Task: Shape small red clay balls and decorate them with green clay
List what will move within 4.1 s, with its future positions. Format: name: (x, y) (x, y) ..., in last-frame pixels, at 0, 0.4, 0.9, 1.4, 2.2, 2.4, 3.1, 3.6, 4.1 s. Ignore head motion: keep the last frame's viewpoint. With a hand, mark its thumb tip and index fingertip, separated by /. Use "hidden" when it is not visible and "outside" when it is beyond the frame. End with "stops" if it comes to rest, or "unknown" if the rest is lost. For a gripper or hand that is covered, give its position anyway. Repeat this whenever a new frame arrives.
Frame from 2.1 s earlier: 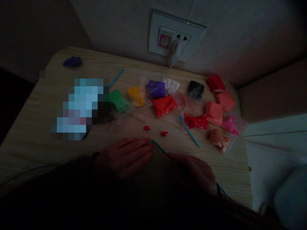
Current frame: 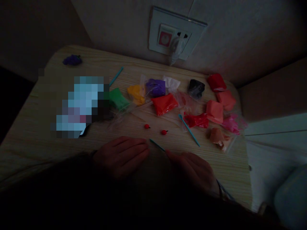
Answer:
teal plastic clay knife: (159, 147) (158, 147) (157, 148) (181, 148) hidden hidden hidden hidden hidden
left hand: (139, 161)/(150, 153) (140, 159)/(149, 153) (137, 154)/(145, 150) (141, 149)/(147, 145) (146, 142)/(145, 143) (146, 141)/(146, 141) (145, 139)/(147, 139) (146, 139)/(150, 137) (152, 142)/(152, 147)
right hand: (174, 163)/(163, 154) (174, 165)/(161, 158) (174, 166)/(162, 160) (193, 164)/(186, 155) (157, 142)/(155, 143) (157, 142)/(155, 143) (156, 141)/(155, 141) (158, 141)/(155, 141) (157, 143)/(156, 144)

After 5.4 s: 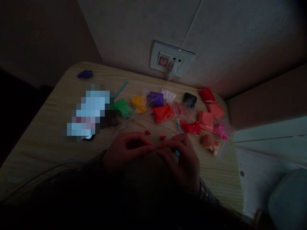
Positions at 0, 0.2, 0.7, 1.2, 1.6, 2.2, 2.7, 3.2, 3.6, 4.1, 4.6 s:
teal plastic clay knife: (177, 153) (172, 143) (173, 145) (173, 145) (173, 145) (180, 156) (179, 154) (177, 152) (176, 152) hidden hidden
small red clay ball with stem: (147, 133) (147, 133) (147, 133) (147, 133) (147, 133) (147, 133) (148, 132) (156, 142) (156, 144) (145, 134) (143, 131)
tiny green clay piece: (156, 149) (155, 150) (157, 152) (157, 152) (157, 152) (162, 147) (165, 141) (161, 142) (161, 143) (157, 146) (157, 146)
left hand: (153, 147)/(150, 152) (152, 148)/(149, 153) (157, 152)/(149, 155) (158, 153)/(150, 155) (158, 153)/(152, 154) (148, 139)/(148, 134) (148, 134)/(149, 133) (158, 145)/(157, 144) (160, 147)/(158, 146) (145, 135)/(147, 134) (142, 132)/(145, 129)
right hand: (159, 149)/(158, 149) (160, 150)/(159, 148) (162, 151)/(160, 150) (162, 152)/(160, 150) (161, 152)/(160, 149) (167, 146)/(165, 146) (171, 140)/(169, 141) (166, 144)/(164, 143) (165, 144)/(164, 143) (161, 145)/(160, 145) (161, 145)/(160, 145)

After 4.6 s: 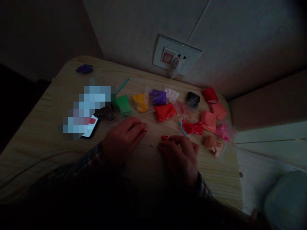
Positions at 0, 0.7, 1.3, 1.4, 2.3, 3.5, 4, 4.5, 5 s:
teal plastic clay knife: hidden (175, 148) (176, 152) (172, 150) (165, 146) (163, 147) (164, 147) (164, 149) (167, 146)
small red clay ball with stem: (164, 138) (164, 138) (164, 138) (164, 138) (171, 140) (174, 140) stops
left hand: (144, 131)/(147, 128) (155, 151)/(158, 146) (157, 154)/(157, 150) (157, 153)/(157, 150) (156, 154)/(157, 151) (158, 155)/(156, 152) (156, 155)/(157, 152) (152, 151)/(150, 151) (150, 145)/(148, 148)
right hand: (162, 145)/(161, 145) (178, 150)/(181, 147) (178, 155)/(180, 156) (177, 153)/(177, 154) (175, 145)/(170, 147) (172, 146)/(169, 148) (174, 149)/(168, 151) (174, 149)/(169, 152) (175, 147)/(171, 150)

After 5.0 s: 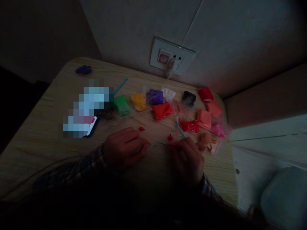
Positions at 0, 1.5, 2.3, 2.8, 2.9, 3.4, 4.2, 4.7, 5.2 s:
teal plastic clay knife: (164, 144) (178, 133) (184, 125) (173, 140) (173, 142) (173, 144) (168, 129) (171, 134) (173, 139)
small red clay ball with stem: (170, 138) (170, 138) (170, 138) (170, 138) (170, 138) (170, 138) (170, 138) (170, 138) (139, 158)
tiny green clay piece: (155, 145) hidden hidden (159, 132) (155, 134) hidden hidden hidden hidden
left hand: (148, 142)/(146, 146) (154, 138)/(154, 140) (143, 125)/(151, 137) (148, 126)/(157, 135) (151, 128)/(156, 136) (155, 129)/(153, 138) (146, 135)/(150, 126) (138, 173)/(143, 163) (137, 169)/(144, 158)
right hand: (172, 145)/(168, 147) (181, 136)/(180, 135) (191, 124)/(191, 116) (165, 130)/(163, 130) (161, 132)/(160, 131) (160, 132)/(160, 133) (169, 131)/(171, 132) (170, 132)/(170, 133) (169, 133)/(168, 133)

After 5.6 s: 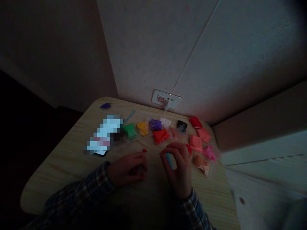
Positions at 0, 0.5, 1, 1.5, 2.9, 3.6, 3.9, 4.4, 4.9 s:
teal plastic clay knife: (169, 159) (169, 159) (171, 170) (165, 147) hidden hidden (168, 162) (164, 148) (164, 149)
small red clay ball with stem: (142, 177) (143, 175) (154, 159) (157, 162) (156, 164) stops
tiny green clay piece: hidden hidden (165, 156) (161, 160) (160, 162) stops
left hand: (144, 177)/(146, 174) (145, 178)/(147, 177) (156, 164)/(156, 158) (158, 169)/(159, 157) (157, 170)/(157, 161) stops
right hand: (164, 154)/(162, 153) (164, 155)/(162, 155) (168, 154)/(167, 156) (165, 160)/(163, 161) (163, 163)/(162, 163) stops

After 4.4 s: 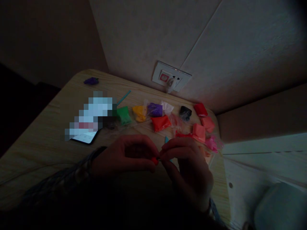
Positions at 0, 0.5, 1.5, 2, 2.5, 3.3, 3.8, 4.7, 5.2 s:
right hand: (163, 162)/(162, 161) (162, 162)/(160, 161) (164, 160)/(161, 162) (164, 159)/(160, 161) (163, 161)/(160, 162) (170, 162)/(161, 165) (171, 160)/(163, 163) (163, 162)/(162, 160) (166, 162)/(162, 163)

